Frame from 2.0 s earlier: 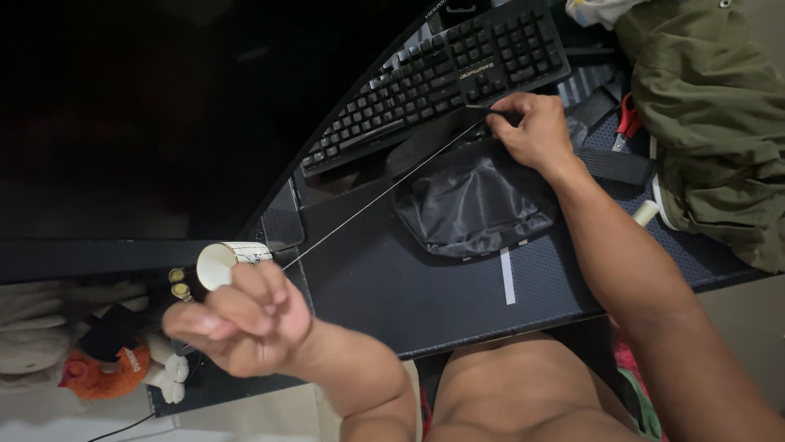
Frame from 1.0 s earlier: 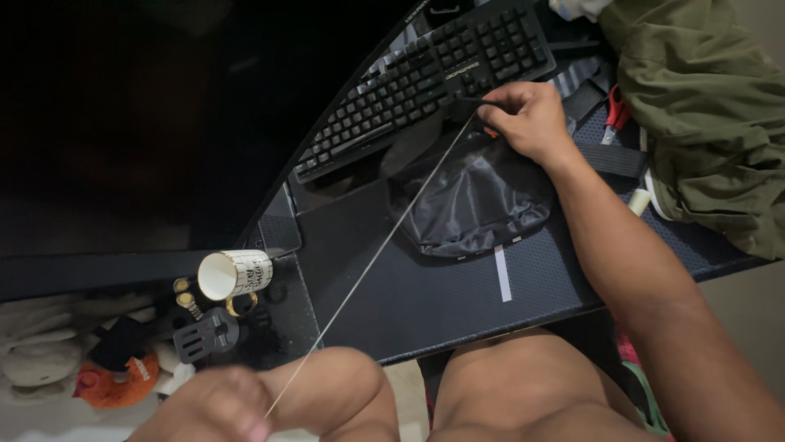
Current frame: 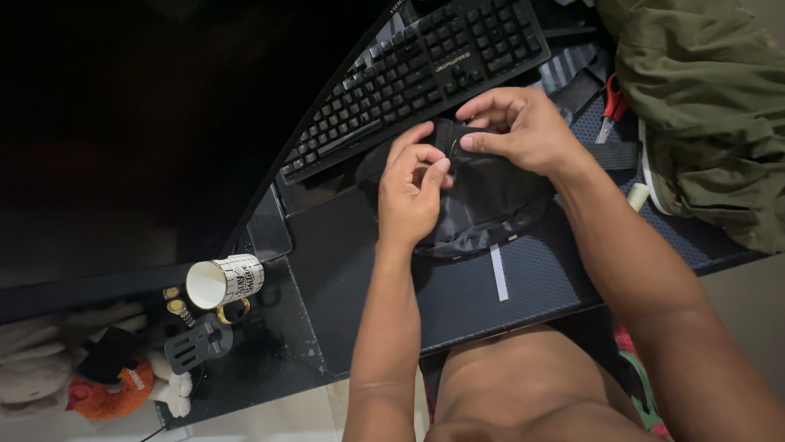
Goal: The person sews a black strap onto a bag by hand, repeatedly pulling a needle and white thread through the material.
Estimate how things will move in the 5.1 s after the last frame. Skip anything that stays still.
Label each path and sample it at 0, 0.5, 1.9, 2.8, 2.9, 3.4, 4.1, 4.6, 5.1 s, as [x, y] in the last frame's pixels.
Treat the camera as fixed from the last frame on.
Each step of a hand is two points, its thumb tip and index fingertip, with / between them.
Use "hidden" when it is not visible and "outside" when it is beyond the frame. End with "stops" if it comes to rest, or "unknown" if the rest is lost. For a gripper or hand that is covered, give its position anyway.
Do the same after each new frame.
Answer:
left hand: [440, 160]/[441, 161] [444, 164]/[444, 161] [457, 176]/[455, 168] stops
right hand: [467, 144]/[463, 119] [468, 156]/[461, 136] [465, 159]/[466, 147] [463, 165]/[464, 151] [463, 165]/[464, 150] [465, 158]/[465, 147] [465, 158]/[466, 149] [465, 163]/[465, 151] [464, 169]/[462, 155]

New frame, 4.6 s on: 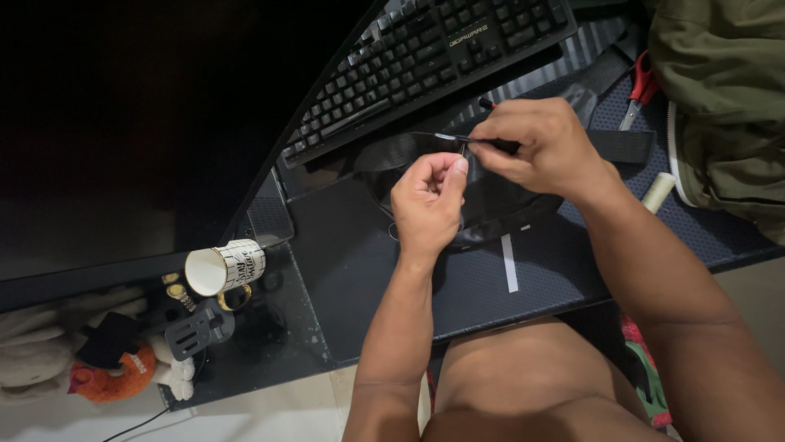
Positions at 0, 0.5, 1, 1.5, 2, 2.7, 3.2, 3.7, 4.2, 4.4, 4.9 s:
black bag with strap: [488, 196] [487, 196] [489, 200] [489, 198] [487, 189] [488, 182] [493, 183] stops
needle with white thread: [465, 150] [464, 147] [462, 153] [466, 149] [455, 155] [458, 135] [461, 139] [467, 139] stops
left hand: [462, 161]/[463, 161] [462, 160]/[462, 157] [462, 168]/[460, 159] [468, 166]/[461, 158] [442, 174]/[440, 182] [451, 158]/[451, 161] [459, 161]/[454, 167] [468, 158]/[461, 165] [470, 156]/[464, 165] stops
right hand: [475, 149]/[476, 136] [474, 155]/[473, 140] [473, 155]/[472, 141] [475, 149]/[475, 138] [479, 133]/[483, 121] [479, 121]/[485, 108] stops

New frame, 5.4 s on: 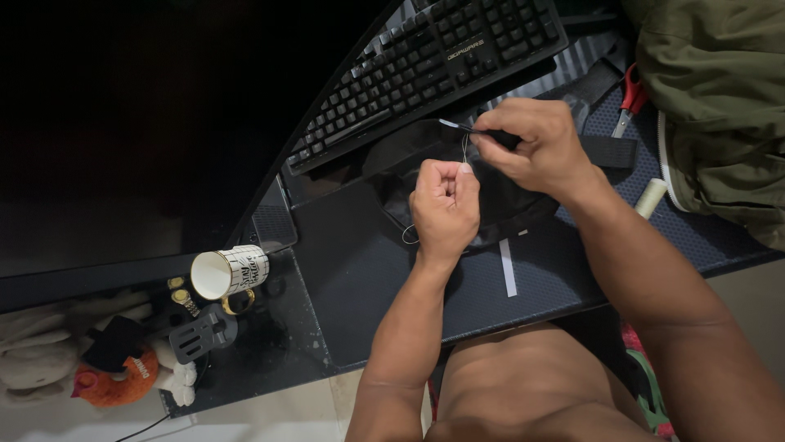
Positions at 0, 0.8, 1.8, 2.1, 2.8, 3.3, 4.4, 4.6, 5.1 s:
black bag with strap: [494, 194] [487, 201] [474, 202] [467, 208] [468, 198] [464, 203] [469, 201] [474, 202] [480, 200]
needle with white thread: [466, 147] [462, 141] [452, 136] [445, 125] [447, 120] [452, 151] [456, 135] [462, 119] [460, 111]
left hand: [469, 166]/[464, 176] [441, 160]/[435, 156] [476, 29]/[480, 38] outside [460, 6]/[466, 21] [465, 82]/[467, 97] [452, 67]/[456, 79] [458, 51]/[465, 57] [428, 0]/[432, 14]
right hand: [476, 137]/[481, 124] [476, 159]/[473, 144] [472, 169]/[467, 156] [472, 191]/[467, 182] [475, 178]/[470, 169] [484, 183]/[479, 175] [480, 181]/[478, 169] stops

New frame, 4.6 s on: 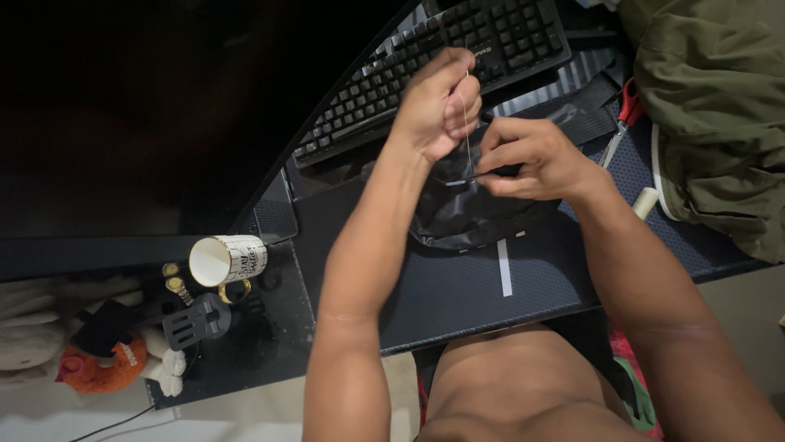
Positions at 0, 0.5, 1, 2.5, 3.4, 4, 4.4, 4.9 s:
needle with white thread: [467, 123] [465, 115] [461, 113] hidden [404, 209] [468, 174] [471, 175] [473, 178]
left hand: [467, 58]/[474, 63] [441, 8]/[444, 21] [429, 5]/[432, 19] unknown
right hand: [481, 181]/[479, 170] [482, 182]/[478, 170] [482, 178]/[482, 169] [491, 173]/[490, 163] [511, 190]/[508, 180] [493, 167]/[494, 163] [497, 169]/[490, 167] [496, 172]/[492, 170]

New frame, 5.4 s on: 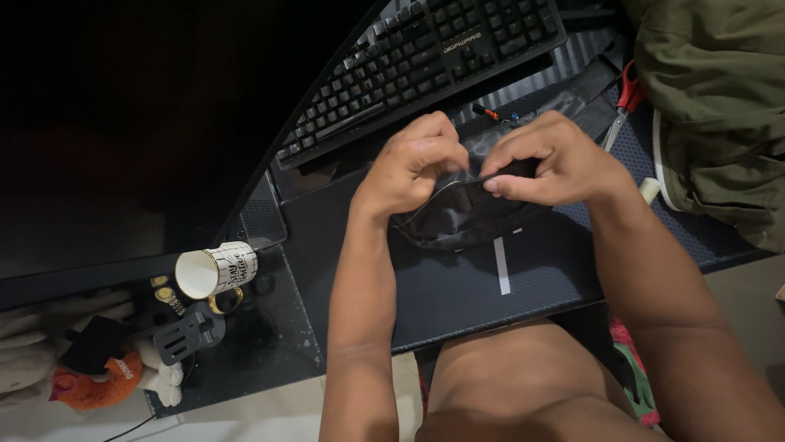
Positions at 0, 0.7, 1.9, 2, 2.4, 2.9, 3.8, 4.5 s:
black bag with strap: [469, 203] [471, 206] [469, 207] [470, 207] [470, 206] [472, 202] [481, 193] [489, 183]
needle with white thread: [451, 182] [442, 193] [451, 180] [452, 181] [453, 180] [452, 174] [474, 138] [473, 148]
left hand: [438, 171]/[465, 166] [433, 178]/[468, 172] [434, 181]/[468, 176] [435, 182]/[469, 177] [434, 184]/[466, 180] [454, 165]/[467, 165] [470, 152]/[474, 144] [467, 183]/[467, 186]
right hand: [492, 186]/[488, 179] [486, 186]/[483, 182] [485, 188]/[484, 184] [484, 187]/[483, 183] [482, 190]/[481, 185] [482, 176]/[479, 170] [477, 135]/[479, 127] [480, 105]/[484, 99]

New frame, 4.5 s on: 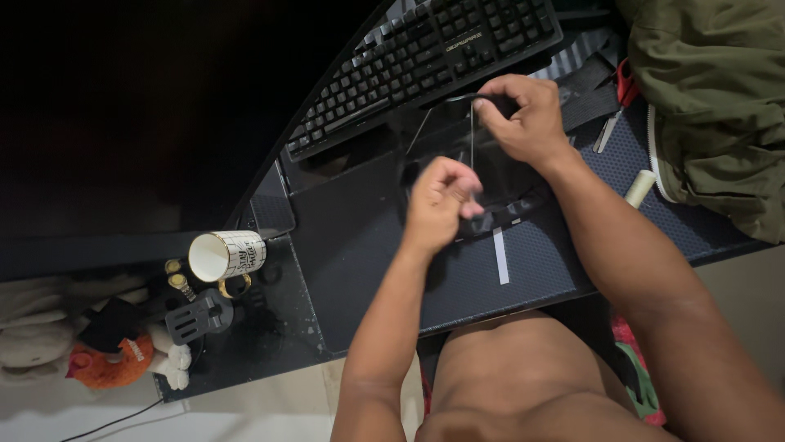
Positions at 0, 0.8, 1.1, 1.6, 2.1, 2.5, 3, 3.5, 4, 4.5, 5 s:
black bag with strap: [488, 176] [470, 183] [482, 179] [479, 178] [485, 182] [490, 183] [501, 186] [459, 150] [448, 154] [460, 153] [463, 153]
needle with white thread: [472, 141] [432, 135] [458, 139] [450, 152] [469, 110] [471, 115] [481, 140] [491, 152] [481, 147] [471, 147] [473, 148]
left hand: [466, 175]/[467, 178] [393, 140]/[393, 141] [413, 167]/[410, 173] [420, 226]/[415, 229] [453, 117]/[453, 124] [470, 132]/[466, 137] [473, 165]/[482, 165] [491, 192]/[490, 196] [491, 191]/[482, 191] [461, 182]/[456, 183] [465, 183]/[457, 185]
right hand: [480, 100]/[483, 94] [479, 111]/[481, 105] [508, 76]/[511, 74] [498, 82]/[503, 78] [487, 95]/[490, 87] [483, 99]/[488, 90] [475, 117]/[478, 106] [473, 113]/[478, 106] [471, 117]/[477, 106] [472, 113]/[478, 104] [472, 108]/[476, 99]

